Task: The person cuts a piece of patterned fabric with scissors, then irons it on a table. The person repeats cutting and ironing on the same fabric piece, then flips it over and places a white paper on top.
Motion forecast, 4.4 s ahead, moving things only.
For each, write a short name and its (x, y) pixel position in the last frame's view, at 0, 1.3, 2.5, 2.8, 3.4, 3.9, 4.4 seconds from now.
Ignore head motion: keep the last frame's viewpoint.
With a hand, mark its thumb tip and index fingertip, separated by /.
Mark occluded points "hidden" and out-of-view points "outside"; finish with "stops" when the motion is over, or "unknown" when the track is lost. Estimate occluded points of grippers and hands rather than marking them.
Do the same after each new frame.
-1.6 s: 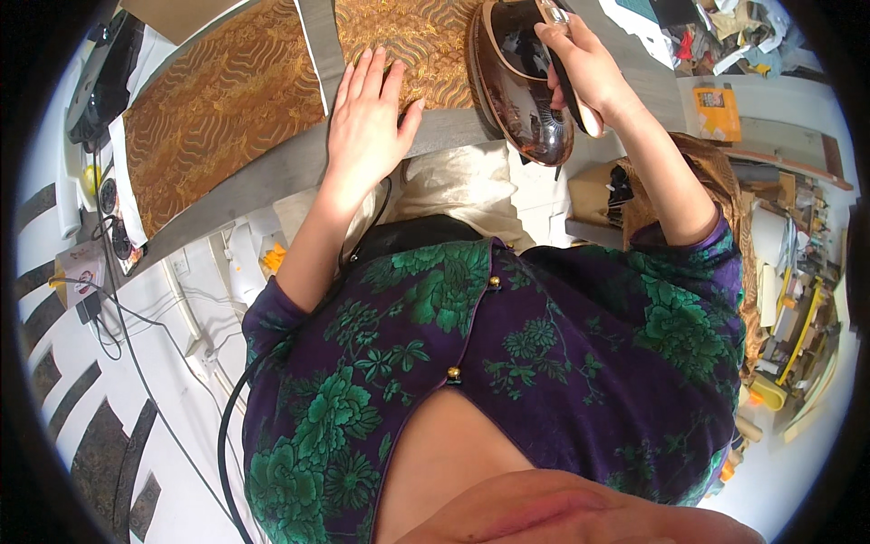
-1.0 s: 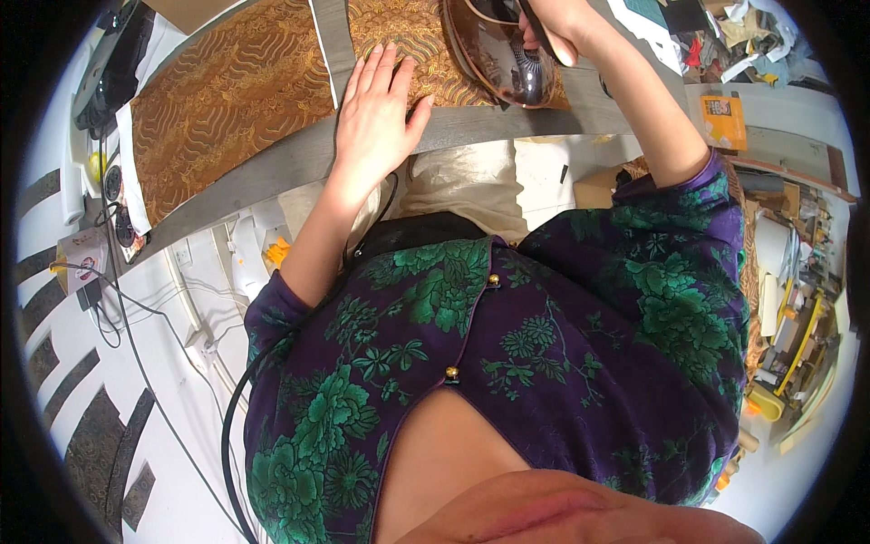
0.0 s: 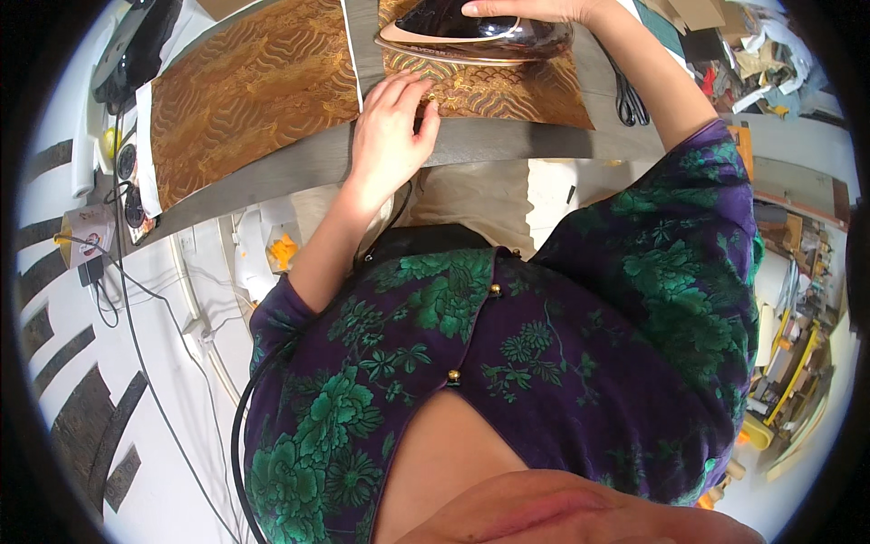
black and copper iron: (476, 30) (452, 77) (413, 87) (454, 89) (550, 100) (559, 94) (527, 16)
left hand: (431, 104)/(426, 83) (321, 87)/(330, 77) (330, 85)/(336, 78) (377, 76)/(383, 51) (461, 91)/(436, 49) (467, 103)/(424, 37) (453, 98)/(415, 34)
right hand: (474, 10)/outside (449, 69)/(486, 34) (386, 33)/(404, 17) (443, 30)/(450, 13) (559, 58)/(554, 40) (565, 90)/(564, 53) (528, 6)/outside

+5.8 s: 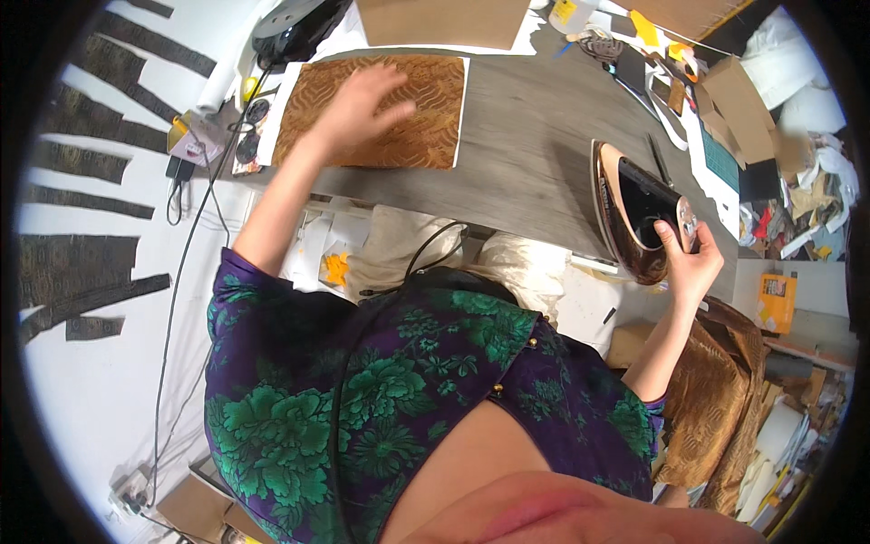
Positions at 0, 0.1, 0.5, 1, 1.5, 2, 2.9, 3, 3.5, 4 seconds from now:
black and copper iron: (642, 211) (643, 187) (465, 51) (309, 1) (300, 2) (293, 4) outside stops
brown patterned fabric piece with white backing: (374, 114) (369, 111) (426, 124) (425, 127) (429, 126) (424, 128) (444, 137) (447, 138) (478, 158) (474, 161)
black scissors: (659, 160) (659, 160) (659, 160) (659, 160) (659, 160) (659, 160) (659, 160) (659, 160) (674, 207) (611, 287)
left hand: (409, 101)/(404, 71) (418, 143)/(408, 99) (492, 166)/(477, 121) (495, 175)/(481, 129) (495, 173)/(482, 128) (492, 175)/(479, 132) (502, 180)/(492, 134) (499, 179)/(488, 132) (527, 217)/(538, 189) (523, 254)/(551, 224)
right hand: (657, 221)/(680, 229) (660, 200)/(684, 201) unknown

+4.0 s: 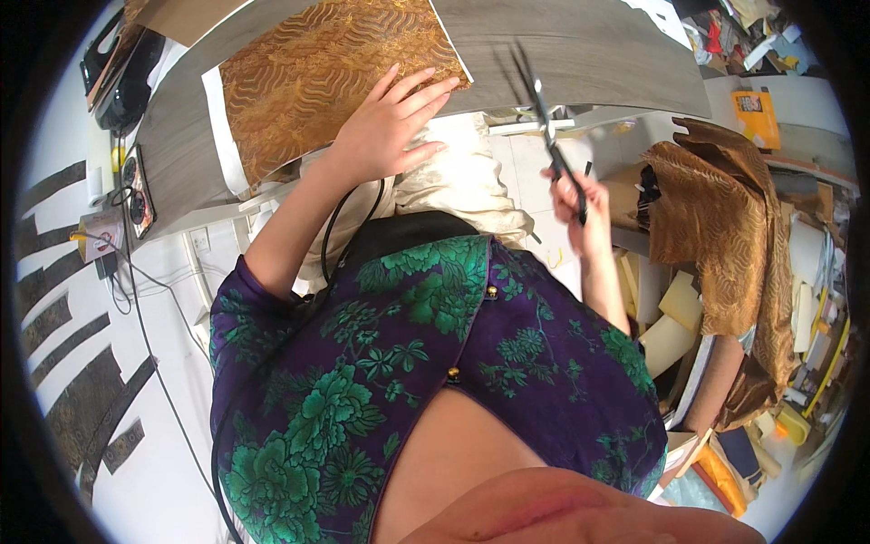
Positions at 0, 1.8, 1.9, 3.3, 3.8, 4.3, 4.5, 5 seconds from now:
brown patterned fabric piece with white backing: (333, 79) (331, 88) (331, 88) (332, 85) (342, 87) (348, 87) (356, 91) (363, 98)
black scissors: (549, 133) (504, 162) (504, 163) (500, 156) (497, 147) (500, 145) (504, 141) (507, 135)
left hand: (434, 143)/(449, 96) (440, 152)/(456, 93) (441, 152)/(456, 92) (437, 153)/(461, 90) (442, 165)/(467, 105) (445, 173)/(472, 114) (449, 182)/(479, 126) (454, 191)/(488, 132)
right hand: (558, 180)/(546, 169) (508, 205)/(500, 198) (508, 205)/(500, 199) (502, 194)/(493, 192) (498, 182)/(493, 196) (502, 178)/(499, 195) (508, 174)/(505, 195) (508, 167)/(500, 182)

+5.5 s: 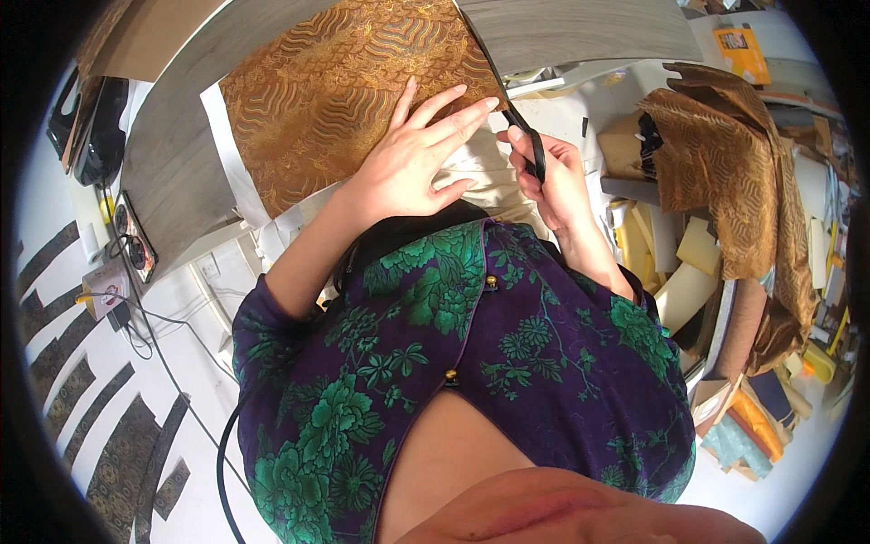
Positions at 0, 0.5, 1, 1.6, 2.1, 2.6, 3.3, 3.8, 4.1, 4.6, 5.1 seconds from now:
brown patterned fabric piece with white backing: (351, 98) (355, 100) (356, 99) (355, 102) (349, 95) (321, 56) (308, 59) (311, 68) (306, 68) (346, 60) (342, 67)
black scissors: (507, 103) (507, 91) (504, 78) (497, 53) (497, 48) (500, 55) (508, 68) (618, 113) (614, 99) (604, 92) (547, 144)
thin white trimmed strip: hidden hidden hidden (488, 57) (488, 57) (488, 57) (488, 57) (588, 77) (586, 59) (526, 55) hidden
left hand: (464, 180)/(491, 116) (459, 185)/(494, 120) (458, 189)/(496, 124) (457, 189)/(494, 132) (449, 188)/(482, 130) (371, 146)/(371, 140) (337, 133)/(336, 136) (550, 146)/(564, 106) (387, 50)/(353, 9) (371, 79)/(361, 30) (445, 122)/(470, 87)
right hand: (512, 130)/(510, 154) (514, 117)/(506, 134) (513, 101)/(513, 125) (511, 71)/(514, 95) (511, 70)/(523, 97) (516, 83)/(525, 106) (528, 111)/(514, 110) (615, 173)/(608, 147) (618, 164)/(606, 133) (599, 148)/(612, 130) (562, 197)/(555, 186)

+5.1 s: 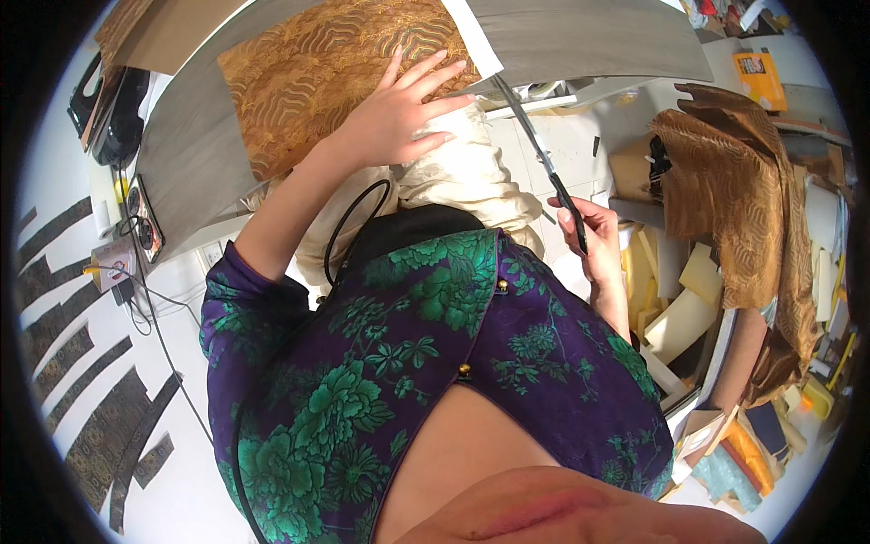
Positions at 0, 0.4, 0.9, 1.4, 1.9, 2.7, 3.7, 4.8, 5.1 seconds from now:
brown patterned fabric piece with white backing: (347, 75) (344, 80) (342, 84) (344, 83) (346, 82) (361, 89) (368, 89) (374, 94) (350, 66)
black scissors: (544, 160) (523, 148) (524, 148) (522, 149) (516, 141) (513, 122) (519, 95) (513, 83) (519, 86)
right hand: (555, 214)/(550, 203) (535, 191)/(522, 188) (535, 191)/(523, 188) (530, 190)/(522, 192) (523, 180)/(516, 190) (515, 154)/(513, 174) (527, 120)/(529, 146) (515, 97)/(507, 118) (528, 120)/(518, 132)

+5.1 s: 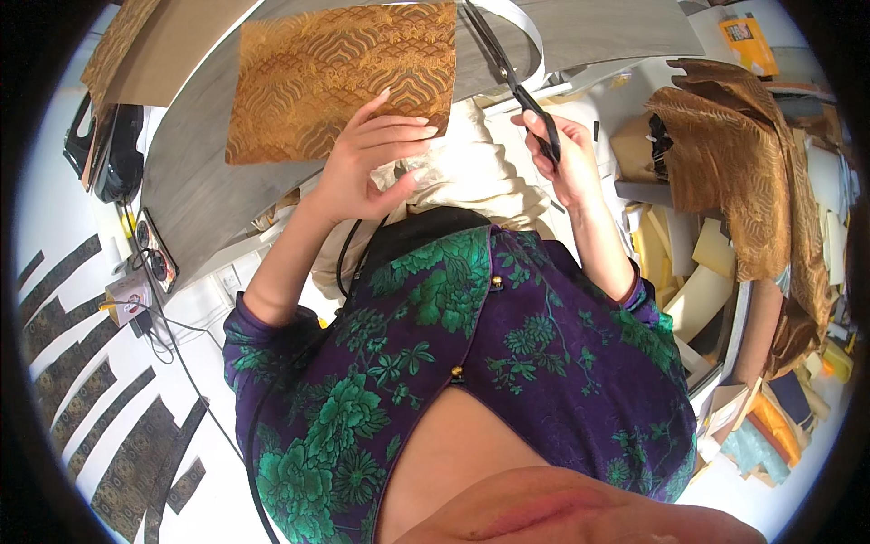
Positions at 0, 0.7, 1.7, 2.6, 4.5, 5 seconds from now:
brown patterned fabric piece with white backing: (343, 82) (328, 86) (313, 85) (342, 87) hidden (342, 98)
black scissors: (513, 82) (496, 81) (548, 4) (533, 150) (515, 152) (515, 152)
wide white trimmed strip: (523, 24) (523, 24) (480, 9) hidden hidden hidden
left hand: (410, 173)/(428, 148) (377, 139)/(412, 93) (377, 162)/(374, 122) (417, 132)/(456, 108) unknown
right hand: (525, 114)/(518, 127) (507, 112)/(497, 120) (511, 36)/(553, 29) (547, 200)/(537, 191) (532, 191)/(519, 188) (531, 197)/(520, 189)

